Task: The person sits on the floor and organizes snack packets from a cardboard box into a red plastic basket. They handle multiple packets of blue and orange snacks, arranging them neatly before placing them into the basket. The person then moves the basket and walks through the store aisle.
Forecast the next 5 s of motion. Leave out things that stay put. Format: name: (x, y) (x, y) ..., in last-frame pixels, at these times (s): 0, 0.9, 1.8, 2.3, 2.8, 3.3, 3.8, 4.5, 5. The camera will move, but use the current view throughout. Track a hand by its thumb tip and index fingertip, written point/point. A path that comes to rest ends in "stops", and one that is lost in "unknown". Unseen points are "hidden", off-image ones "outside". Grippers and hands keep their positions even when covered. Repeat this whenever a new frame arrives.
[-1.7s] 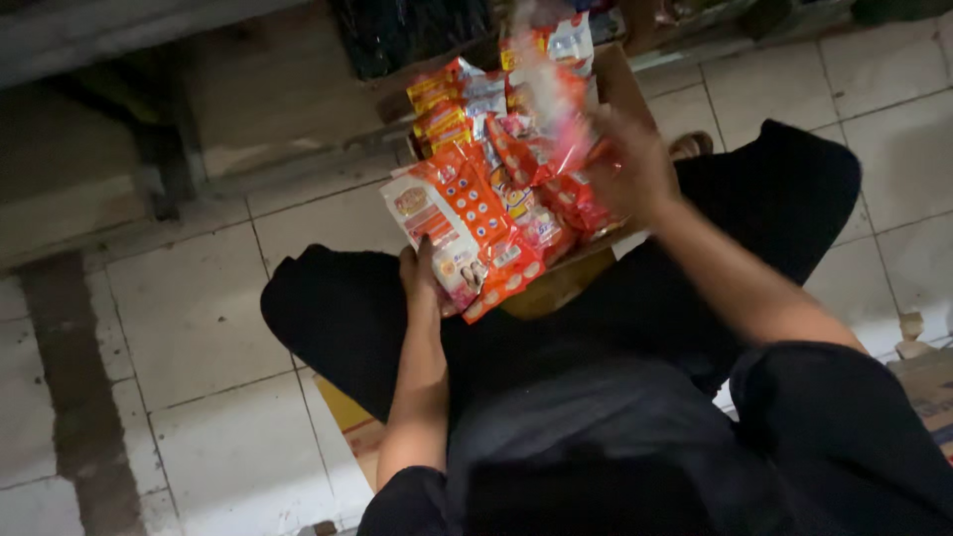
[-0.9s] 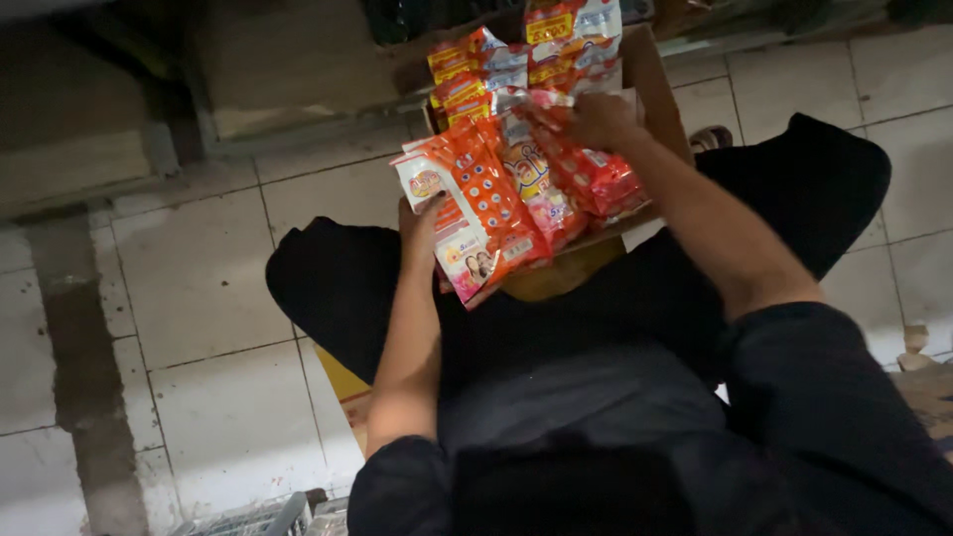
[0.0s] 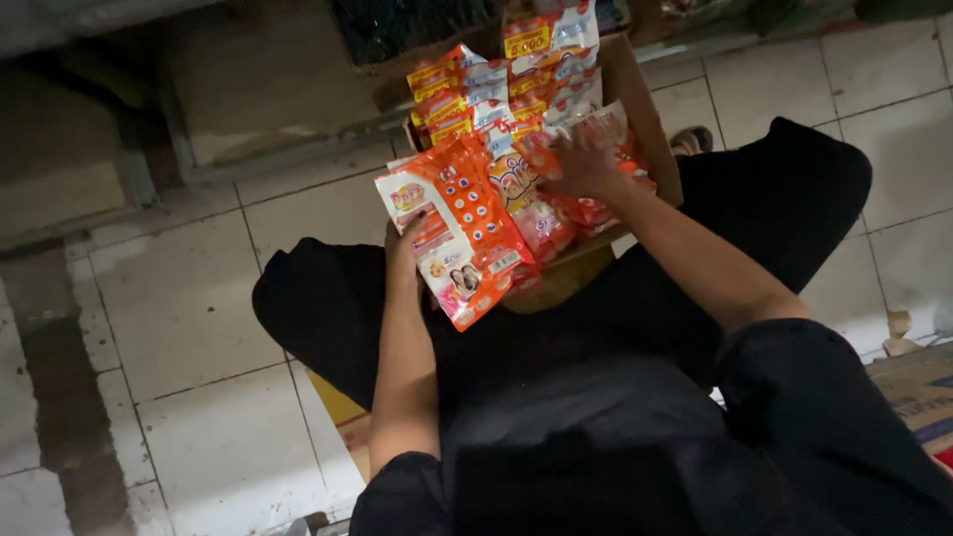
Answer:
stack of orange Daia packets: (456, 231) (428, 266) (484, 286) (477, 192) (477, 192) (457, 202) (444, 208) (464, 229) (471, 244)
orange and white Daia packet: (584, 161) (454, 217) hidden hidden hidden hidden hidden hidden hidden
orange and white Daia packet: hidden hidden (475, 158) (518, 136) (556, 133) (448, 130) hidden hidden hidden
orange and white Daia packet: hidden hidden hidden (434, 288) (458, 246) (458, 232) (487, 215) (475, 235) (466, 255)
left hand: (423, 218)/(409, 202) (409, 213)/(414, 199) (455, 233)/(450, 215) (402, 294)/(415, 273) (418, 231)/(424, 222) (406, 210)/(408, 203) (410, 213)/(418, 204) (373, 218)/(405, 198) (416, 243)/(392, 222)
right hand: (537, 183)/(545, 135) (482, 281)/(451, 269) (578, 177)/(552, 156) (544, 190)/(529, 128) (588, 139)/(579, 100) (472, 234)/(483, 194) (508, 188)/(517, 165) (472, 205)/(479, 180) (480, 231)/(483, 184)

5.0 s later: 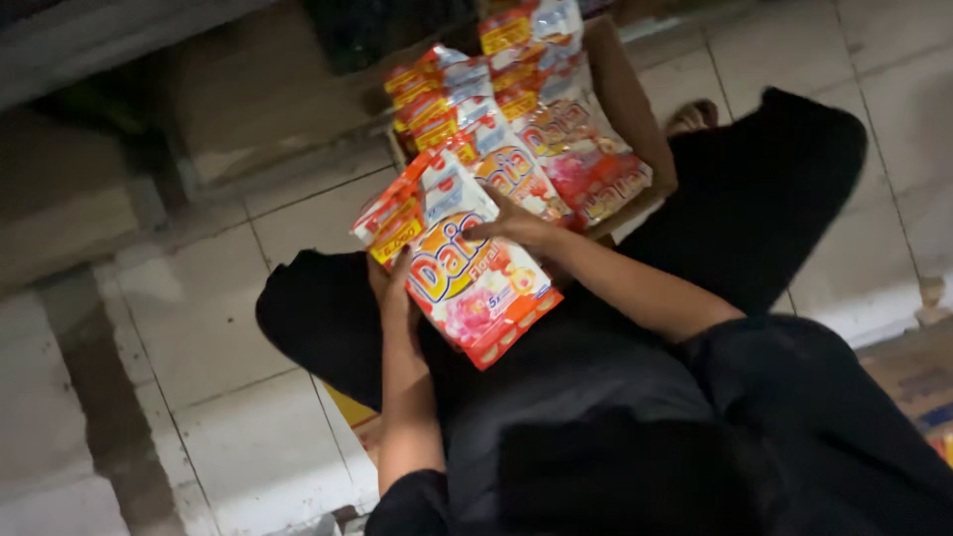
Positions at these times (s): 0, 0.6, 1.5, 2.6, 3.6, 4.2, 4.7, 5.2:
stack of orange Daia packets: (454, 256) (479, 258) (650, 125) (669, 128) (669, 128) (669, 128) (669, 128) hidden
orange and white Daia packet: (462, 261) (465, 265) (660, 176) (664, 141) hidden hidden hidden hidden
bunch of orange and white Daia packets: (578, 149) (578, 149) (578, 149) (578, 149) (569, 143) (667, 60) (731, 109) (682, 117)
left hand: (410, 253)/(386, 234) (404, 214)/(396, 197) (525, 149)/(533, 150) (565, 183)/(551, 158) (558, 187)/(549, 155) (558, 191)/(534, 144) (556, 182)/(543, 152) (560, 181)/(548, 152)
right hand: (467, 239)/(471, 190) (490, 251)/(476, 216) (681, 143)/(647, 139) (697, 125)/(723, 105) (556, 138)/(574, 126) (680, 77)/(692, 54) (722, 130)/(726, 129) (666, 140)/(687, 137)

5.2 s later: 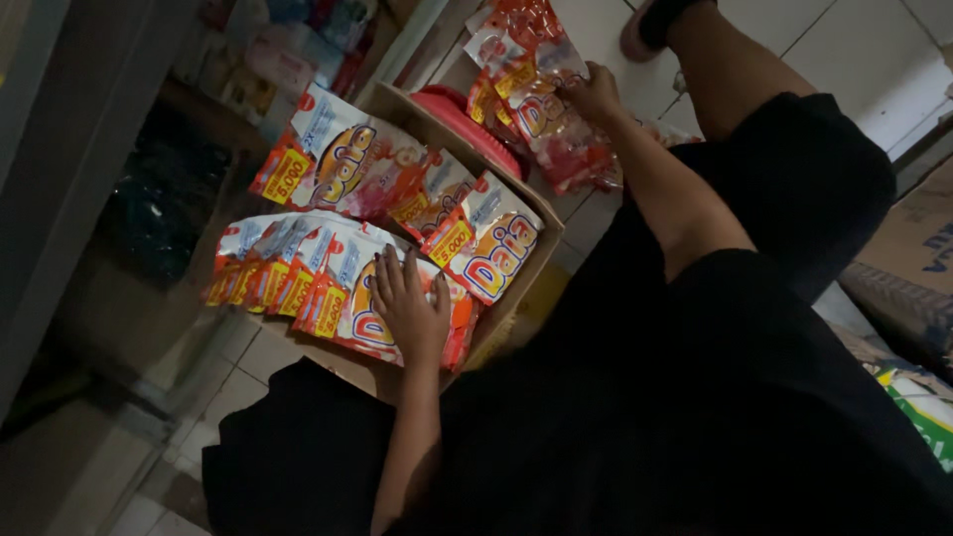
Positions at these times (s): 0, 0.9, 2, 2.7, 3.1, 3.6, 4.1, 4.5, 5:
bunch of orange and white Daia packets: (539, 101) (494, 97) (494, 97) (494, 97) (494, 97) (494, 97) hidden hidden hidden
orange and white Daia packet: (663, 141) (655, 148) (598, 17) (563, 119) (569, 137) (576, 114) (508, 58) (505, 81) (502, 118)
orange and white Daia packet: (485, 238) (485, 238) (485, 238) (485, 238) (485, 238) (485, 238) (485, 238) (485, 238) (486, 259)
left hand: (439, 277)/(411, 252) (440, 275)/(412, 249) (439, 278)/(411, 255) (439, 279)/(409, 253) (437, 278)/(410, 254) (438, 278)/(410, 252) (435, 271)/(400, 253) (430, 306)/(398, 287) (438, 315)/(404, 298)
right hand: (553, 87)/(576, 62) (608, 112)/(626, 84) outside (530, 154)/(527, 111) (567, 116)/(594, 85) (577, 61)/(568, 53) (528, 58)/(537, 27) (442, 188)/(421, 150) (501, 263)/(481, 237)

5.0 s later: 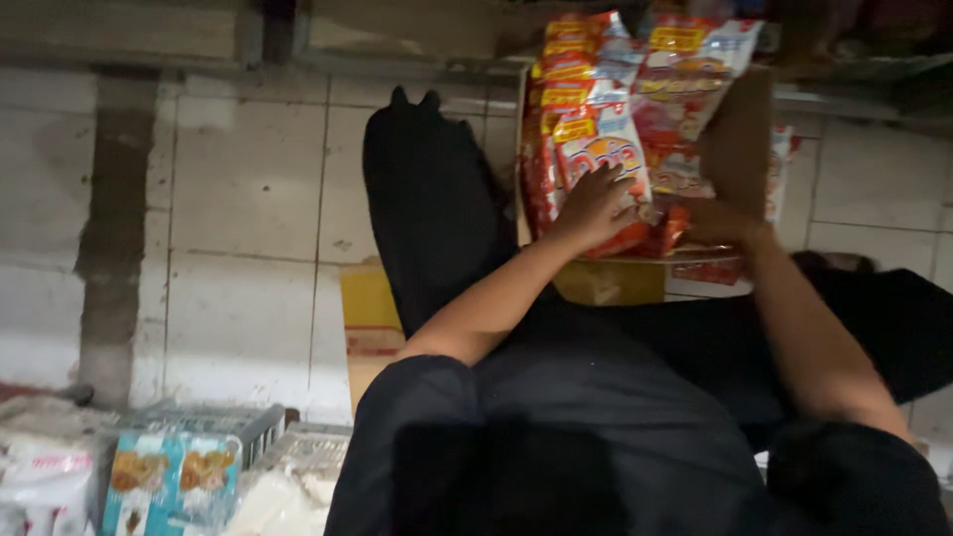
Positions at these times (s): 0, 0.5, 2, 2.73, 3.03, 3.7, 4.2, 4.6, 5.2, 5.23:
orange and white Daia packet: (688, 223) (712, 197) (852, 178) (911, 163) (911, 163) (911, 163) hidden hidden hidden hidden
orange and white Daia packet: (670, 173) (670, 173) (670, 173) (670, 173) (669, 174) (798, 143) (786, 183) (783, 191) stops
orange and white Daia packet: (603, 171) (603, 171) (631, 182) (630, 173) (625, 171) (601, 175) stops
left hand: (633, 214)/(631, 180) (649, 237)/(651, 214) (626, 182)/(633, 174) (627, 171)/(634, 159) (619, 170)/(614, 135) (594, 188)/(579, 136) (586, 177)/(558, 129) (580, 167)/(538, 128) (631, 215)/(633, 182) (632, 214)/(635, 185)
right hand: (671, 243)/(667, 219) (726, 206)/(733, 165) (843, 220)/(890, 228) (768, 171)/(779, 156) (660, 187)/(690, 158) (867, 133)/(873, 125) (850, 181)/(902, 176) (646, 200)/(664, 170) (694, 220)/(696, 183) (684, 220)/(686, 182)

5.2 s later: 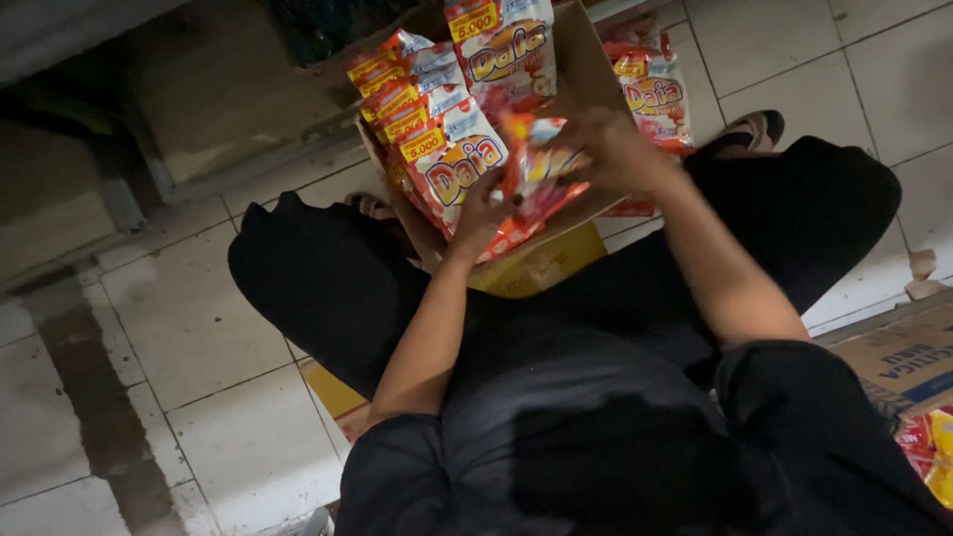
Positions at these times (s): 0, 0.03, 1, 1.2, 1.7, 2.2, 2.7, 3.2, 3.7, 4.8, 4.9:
orange and white Daia packet: (539, 167) (533, 159) (477, 165) (512, 81) (519, 87) (509, 66) (503, 41) (503, 41) (503, 41) hidden hidden
orange and white Daia packet: (462, 171) (462, 171) (462, 171) (462, 171) (462, 171) (462, 171) (482, 164) (499, 158) (506, 144) (532, 68) (536, 64)
orange and white Daia packet: hidden hidden hidden hidden hidden hidden hidden hidden (420, 136) (443, 122) (443, 125)
left hand: (518, 196)/(508, 163) (519, 195)/(511, 164) (413, 151)/(424, 137) (404, 155)/(401, 136) (453, 193)/(404, 156) (457, 190)/(412, 175) (458, 169)/(441, 161) (443, 165)/(413, 142) (465, 150)/(476, 159) (452, 160)/(409, 144) (448, 157)/(409, 142)
right hand: (566, 181)/(548, 147) (557, 185)/(539, 151) (525, 198)/(523, 178) (558, 120)/(554, 96) (541, 97)/(560, 68) (509, 130)/(507, 108) (508, 173)/(505, 157) (530, 159)/(520, 148) (525, 146)/(519, 131) (509, 126)/(513, 66) (501, 129)/(518, 63)

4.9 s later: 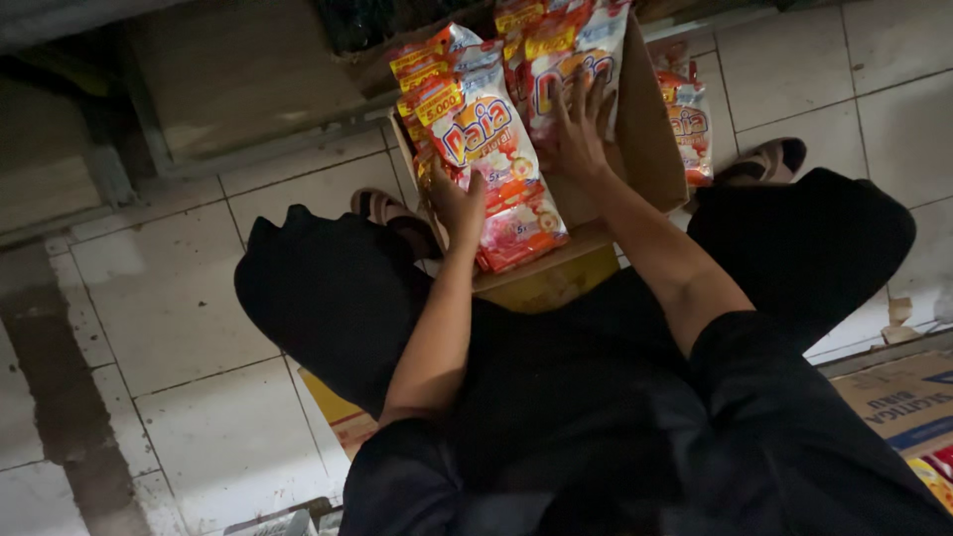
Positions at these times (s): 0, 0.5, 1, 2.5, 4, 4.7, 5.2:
orange and white Daia packet: (476, 137) (486, 138) (515, 137) (577, 113) (581, 116) (587, 112) (598, 126)
orange and white Daia packet: (521, 234) (521, 234) (521, 234) (507, 193) (493, 196) stops
left hand: (477, 170)/(439, 150) (476, 172)/(451, 163) (506, 180)/(500, 160) (488, 190)/(451, 166) (492, 191)/(453, 176) (491, 198)/(450, 183) (490, 203)/(448, 193)
right hand: (529, 146)/(558, 83) (545, 136)/(547, 89) (524, 159)/(537, 131) (552, 170)/(548, 87) (557, 187)/(557, 120) (570, 173)/(564, 125) (518, 215)/(528, 191)

